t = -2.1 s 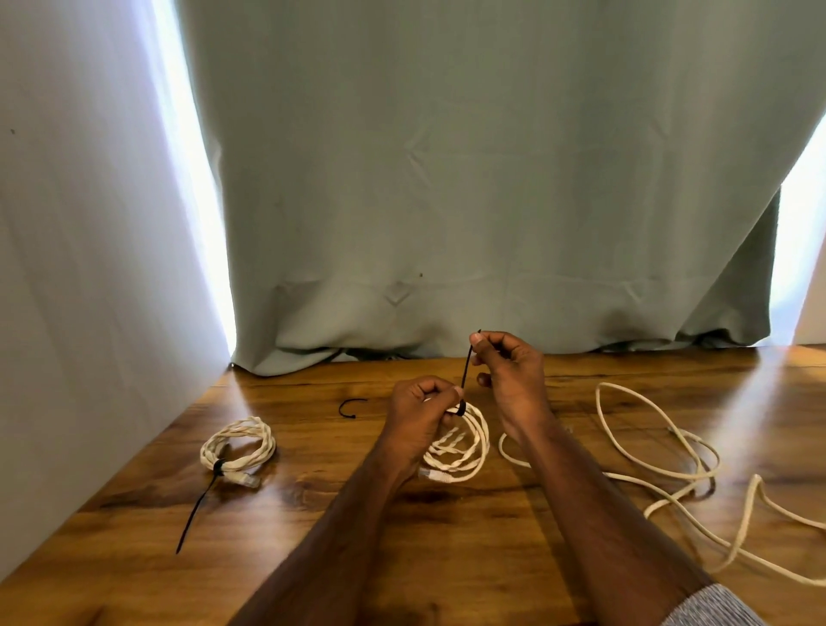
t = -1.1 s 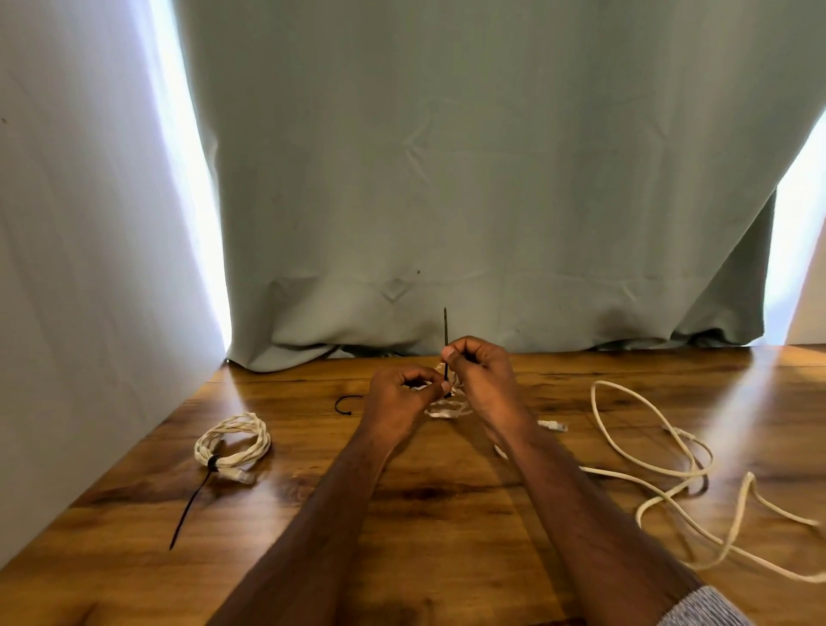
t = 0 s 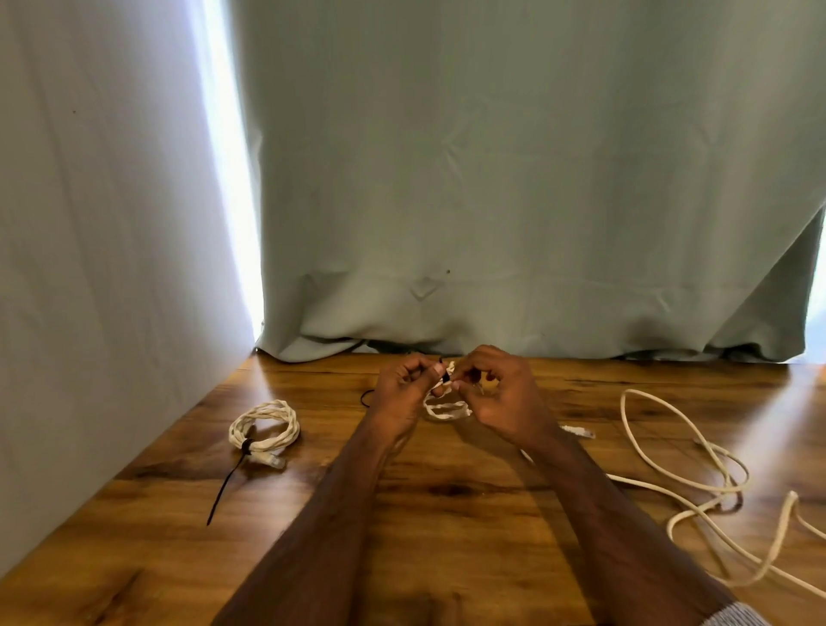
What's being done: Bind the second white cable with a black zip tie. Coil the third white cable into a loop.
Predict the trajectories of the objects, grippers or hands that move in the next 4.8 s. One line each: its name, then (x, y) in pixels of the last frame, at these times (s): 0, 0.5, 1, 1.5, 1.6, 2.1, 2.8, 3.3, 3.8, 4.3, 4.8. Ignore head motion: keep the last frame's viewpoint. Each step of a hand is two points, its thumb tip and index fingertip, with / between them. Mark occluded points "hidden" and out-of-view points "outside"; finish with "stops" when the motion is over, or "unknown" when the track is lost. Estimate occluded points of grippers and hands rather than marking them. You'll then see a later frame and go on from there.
coiled white cable: (447, 396) (418, 412) (271, 490) (246, 486) (254, 483) (251, 477) stops
black zip tie: (447, 377) (405, 391) (247, 503) (198, 495) (200, 497) (184, 499) stops
long white cable: (697, 488) (697, 488) (697, 488) (697, 488) (697, 488) (697, 488) (735, 463) (687, 436) (663, 433) (635, 431) (608, 428)
left hand: (442, 369)/(446, 374) (400, 390)/(405, 396) (233, 501)/(259, 488) (215, 465)/(223, 465) (233, 452)/(240, 453) (457, 429)/(461, 434) (562, 480)/(574, 453) (490, 393)/(511, 398) (475, 362)/(502, 388) (455, 347)/(487, 349) (455, 343)/(448, 330)
right hand: (453, 387)/(455, 379) (422, 404)/(410, 375) (260, 523)/(247, 492) (207, 479)/(217, 460) (250, 449)/(247, 440) (478, 435)/(476, 431) (631, 467)/(617, 460) (543, 402)/(531, 378) (517, 361)/(520, 375) (489, 400)/(493, 396) (470, 436)/(486, 434)

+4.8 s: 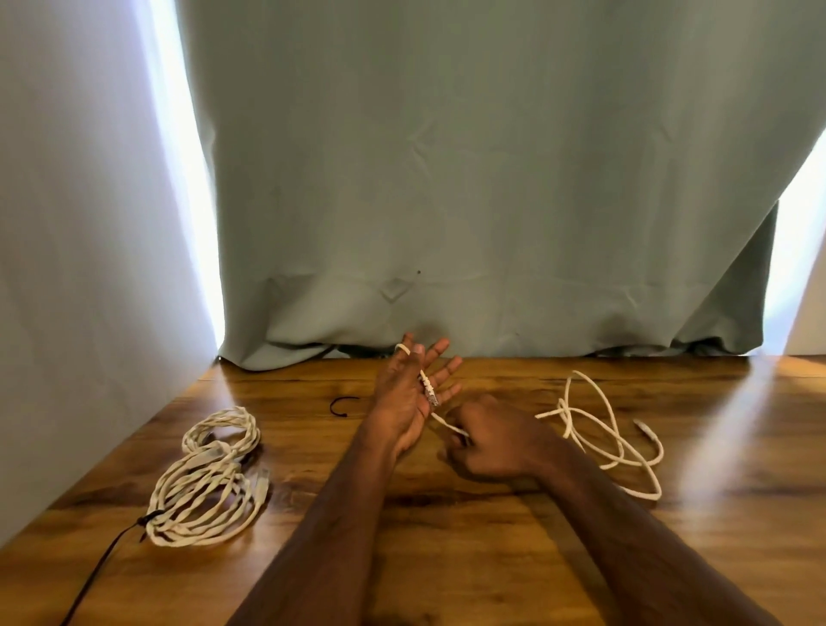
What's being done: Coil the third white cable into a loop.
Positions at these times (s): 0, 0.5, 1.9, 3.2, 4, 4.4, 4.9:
long white cable: (581, 428) (597, 420) (591, 416) (573, 411) (569, 395) (571, 420) (626, 308)
left hand: (424, 346)/(418, 333) (462, 378)/(465, 408) (459, 371)/(448, 413) (412, 348)/(438, 342) (468, 374)/(462, 400) (526, 408)/(509, 436) (468, 319)/(454, 340)
right hand: (442, 443)/(458, 440) (459, 412)/(464, 409) (464, 386)/(461, 389) (455, 426)/(467, 431) (463, 419)/(466, 411) (565, 407)/(553, 390) (729, 300)/(726, 295)

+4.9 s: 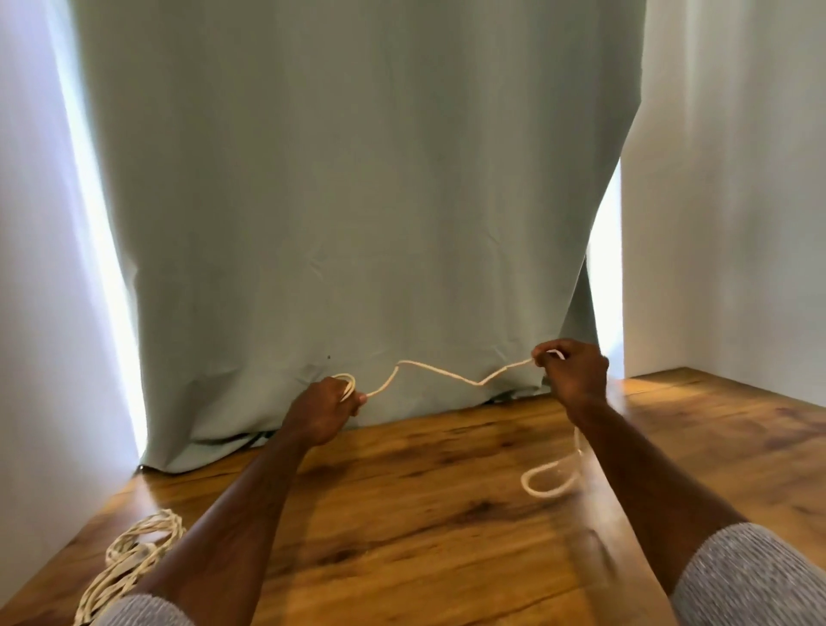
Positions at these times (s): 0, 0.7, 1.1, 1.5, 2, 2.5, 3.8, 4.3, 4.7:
long white cable: (452, 374) (403, 389) (423, 325) (435, 364) (435, 410) (427, 396) (367, 473) (390, 459) (360, 456)
left hand: (363, 395)/(353, 413) (416, 346)/(416, 365) (409, 342)/(404, 361) (407, 337)/(410, 360) (401, 336)/(420, 365) (404, 341)/(428, 367) (347, 401)/(352, 391) (357, 417)/(365, 430) (343, 432)/(353, 441)
right hand: (537, 353)/(535, 350) (430, 401)/(436, 390) (454, 344)/(449, 365) (486, 368)/(490, 333) (441, 348)/(434, 361) (417, 322)/(417, 341) (388, 504)/(382, 507) (406, 420)/(395, 449) (382, 514)/(374, 451)

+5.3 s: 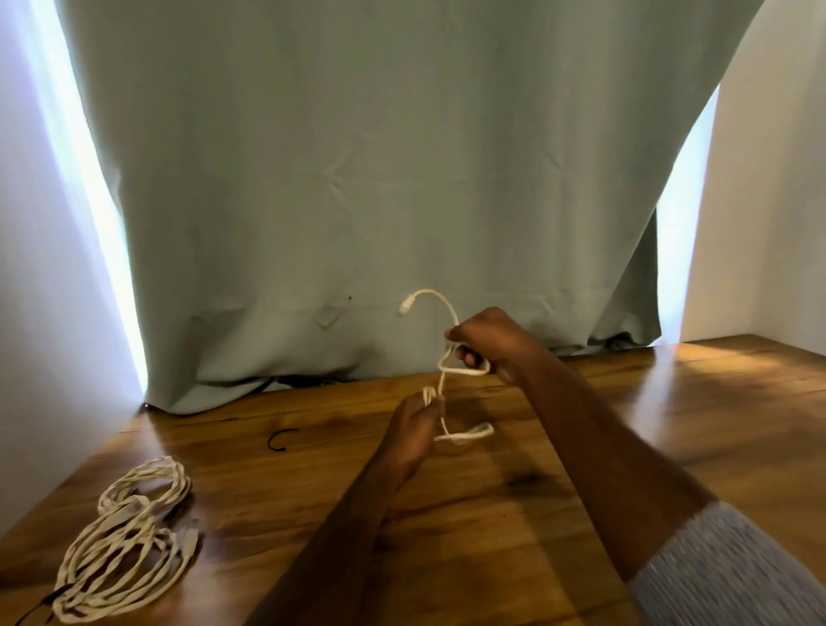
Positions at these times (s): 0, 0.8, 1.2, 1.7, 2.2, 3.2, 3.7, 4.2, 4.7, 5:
long white cable: (443, 381) (435, 400) (433, 411) (419, 409) (428, 403) (377, 364) (382, 374) (391, 347) (415, 416) (422, 420)
left hand: (441, 391)/(447, 416) (420, 357)/(445, 400) (416, 363)/(424, 397) (398, 363)/(407, 400) (409, 361)/(424, 387) (365, 330)/(371, 315) (384, 355)/(379, 328) (406, 391)/(417, 399) (404, 377)/(421, 408) (413, 369)/(429, 416)
right hand: (453, 336)/(454, 349) (433, 370)/(440, 382) (429, 360)/(421, 384) (418, 369)/(416, 400) (427, 356)/(416, 389) (418, 383)/(410, 400) (401, 420)/(398, 438) (431, 384)/(390, 380) (427, 384)/(420, 381) (422, 382)/(417, 387)

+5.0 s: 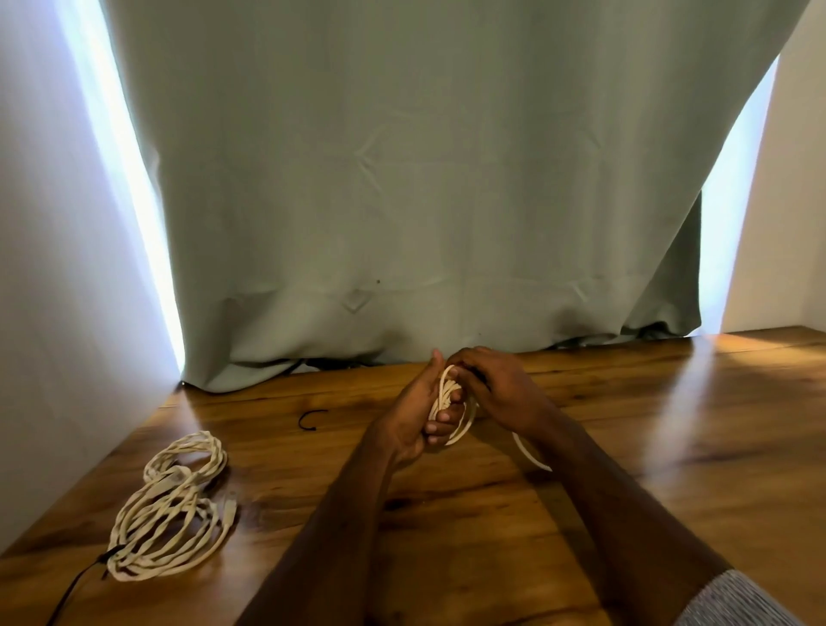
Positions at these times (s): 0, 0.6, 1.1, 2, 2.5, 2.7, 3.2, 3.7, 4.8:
long white cable: (452, 404) (457, 394) (453, 393) (443, 387) (426, 373) (423, 372) (405, 358) (373, 334) (409, 379)
left hand: (443, 353)/(459, 400) (435, 349)/(442, 386) (440, 358)/(445, 381) (418, 351)/(430, 374) (398, 343)/(411, 361) (396, 344)/(409, 361) (372, 335)/(385, 348) (340, 318)/(368, 308) (416, 356)/(415, 367)
right hand: (452, 366)/(446, 371) (456, 376)/(440, 384) (457, 337)/(456, 381) (462, 359)/(446, 380) (482, 430)/(468, 407) (476, 411)/(468, 379) (501, 383)/(497, 386) (462, 413)/(455, 422) (453, 428)/(433, 428)

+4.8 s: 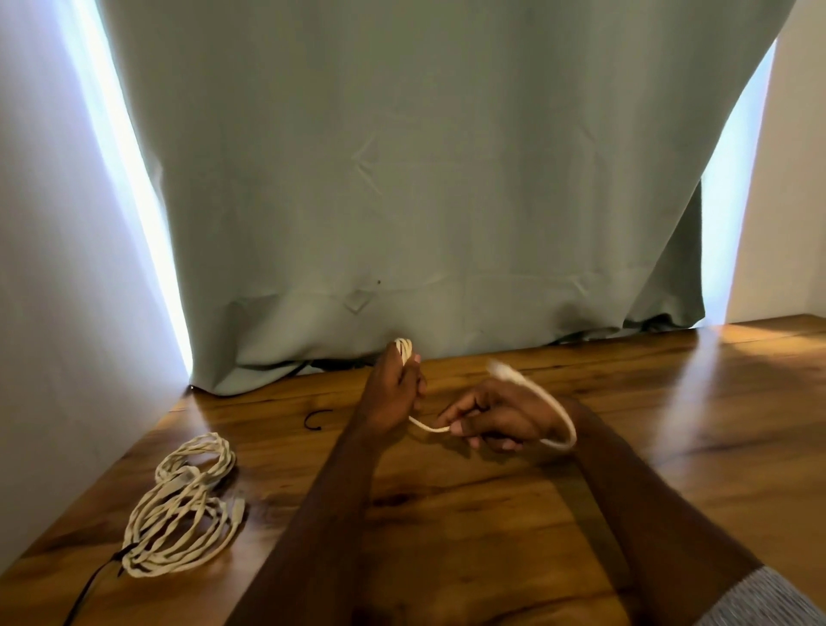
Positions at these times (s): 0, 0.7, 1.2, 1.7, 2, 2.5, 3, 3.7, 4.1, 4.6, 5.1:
long white cable: (410, 377) (403, 381) (426, 389) (452, 397) (441, 390) (450, 393) (430, 380) (395, 379) (413, 367) (453, 393) (430, 415)
left hand: (417, 354)/(417, 365) (398, 359)/(404, 370) (427, 365)/(434, 384) (437, 351)/(443, 382) (418, 348)/(433, 380) (431, 360)/(442, 378) (405, 352)/(428, 360) (377, 353)/(387, 356) (421, 363)/(431, 372) (444, 368)/(463, 404) (410, 359)/(421, 413)
right hand: (454, 424)/(434, 424) (429, 435)/(426, 451) (427, 383)/(423, 387) (455, 353)/(450, 377) (445, 362)/(441, 388) (451, 347)/(444, 379) (458, 370)/(457, 396) (443, 413)/(429, 434) (420, 402)/(418, 410) (439, 372)/(458, 378) (433, 358)/(425, 403)

